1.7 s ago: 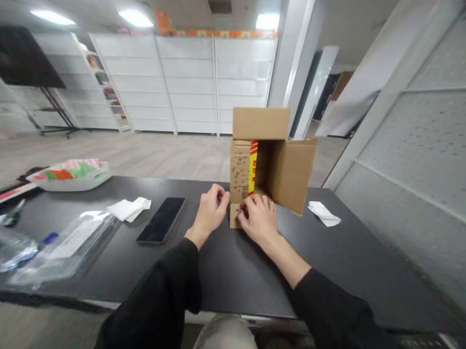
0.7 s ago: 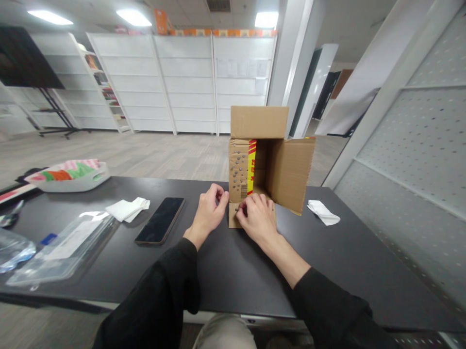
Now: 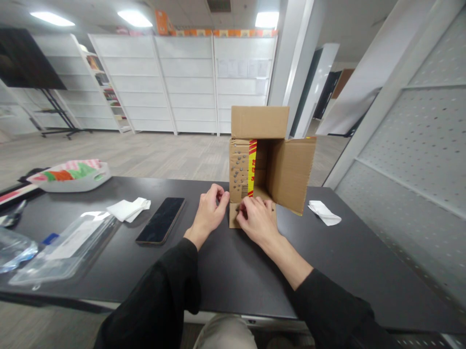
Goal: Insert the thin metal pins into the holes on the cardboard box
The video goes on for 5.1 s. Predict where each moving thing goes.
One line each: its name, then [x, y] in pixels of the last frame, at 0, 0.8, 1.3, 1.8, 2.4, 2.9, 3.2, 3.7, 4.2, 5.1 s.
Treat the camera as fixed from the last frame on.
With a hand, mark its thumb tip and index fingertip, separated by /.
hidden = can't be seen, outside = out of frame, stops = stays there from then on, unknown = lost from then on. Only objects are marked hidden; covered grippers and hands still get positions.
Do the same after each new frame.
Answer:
thin metal pin: [237, 211] [238, 239] stops
thin metal pin: hidden [242, 208] [242, 208] [242, 208] [242, 208] [242, 209] [242, 209] [241, 209] [241, 214] [240, 241]
right hand: [243, 211]/[242, 212] [242, 236]/[238, 241] [246, 250]/[236, 257] [243, 249]/[236, 252] [247, 214]/[244, 209] [247, 213]/[244, 210] [246, 213]/[244, 210] [245, 213]/[245, 211] [247, 216]/[244, 216] [249, 249]/[244, 250]

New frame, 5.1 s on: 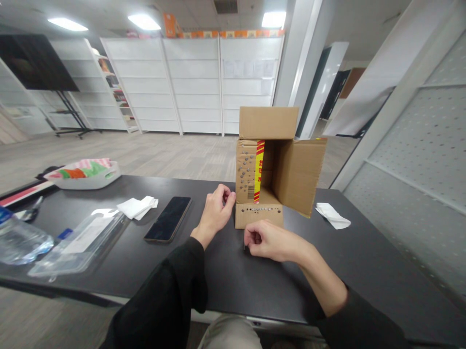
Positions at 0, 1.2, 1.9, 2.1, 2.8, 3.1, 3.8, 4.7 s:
thin metal pin: hidden hidden [253, 208] [252, 209] [250, 212] [250, 229] [250, 241] [249, 245]
right hand: [255, 250]/[249, 251] [259, 217]/[254, 212] [256, 215]/[252, 210] [255, 214]/[253, 210] [251, 216]/[253, 216] [256, 234]/[254, 232] [261, 250]/[255, 248] [261, 253]/[253, 249]

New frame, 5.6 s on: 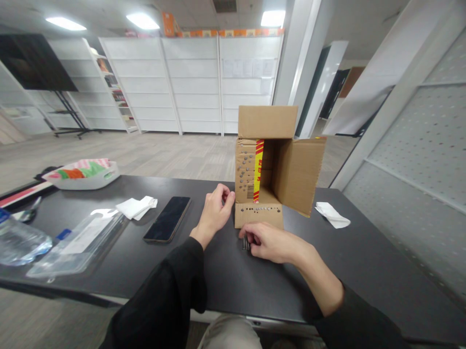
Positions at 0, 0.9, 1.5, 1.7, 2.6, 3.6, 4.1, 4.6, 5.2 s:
thin metal pin: hidden hidden hidden hidden [254, 207] [252, 210] [250, 230] [249, 237] [248, 240]
right hand: [256, 248]/[240, 242] [256, 248]/[243, 243] [258, 220]/[252, 215] [259, 214]/[255, 210] [257, 213]/[255, 211] [254, 214]/[256, 214] [257, 241]/[253, 240] [259, 245]/[256, 243] [260, 252]/[255, 251]

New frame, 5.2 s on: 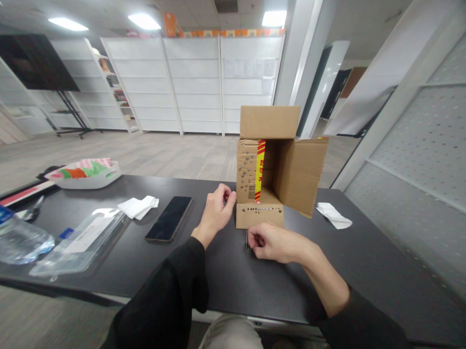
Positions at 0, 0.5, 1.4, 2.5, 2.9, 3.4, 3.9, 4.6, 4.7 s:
right hand: [261, 253]/[257, 251] [261, 255]/[255, 252] [260, 220]/[255, 215] [261, 213]/[258, 211] stops

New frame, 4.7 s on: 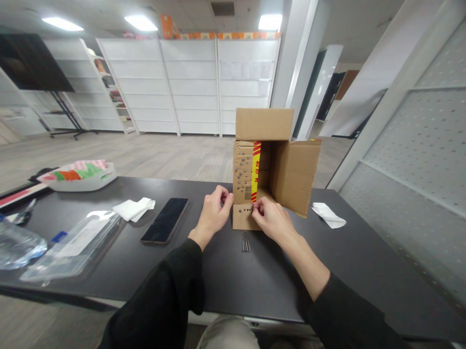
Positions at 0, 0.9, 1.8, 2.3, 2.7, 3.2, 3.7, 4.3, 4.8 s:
thin metal pin: [253, 209] [252, 208] [251, 206] [251, 220] [252, 240] [250, 243] stops
right hand: [256, 210]/[255, 211] [256, 211]/[252, 209] [255, 210]/[249, 208] [252, 224]/[249, 225] [262, 243]/[257, 241] [261, 255]/[256, 254] [260, 254]/[250, 247] [259, 254]/[243, 247] [250, 239]/[243, 235]

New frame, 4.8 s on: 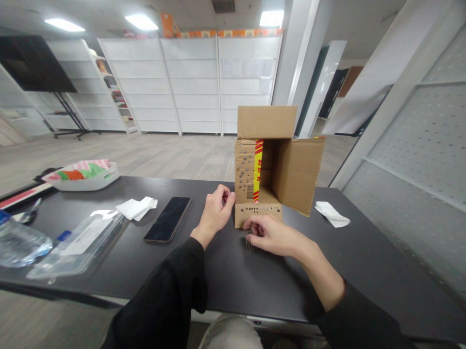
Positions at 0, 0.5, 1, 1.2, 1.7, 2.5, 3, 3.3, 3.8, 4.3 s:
right hand: [252, 238]/[245, 234] [255, 211]/[250, 204] [255, 211]/[251, 208] [255, 212]/[250, 212] [257, 212]/[252, 212] [261, 209]/[255, 209] stops

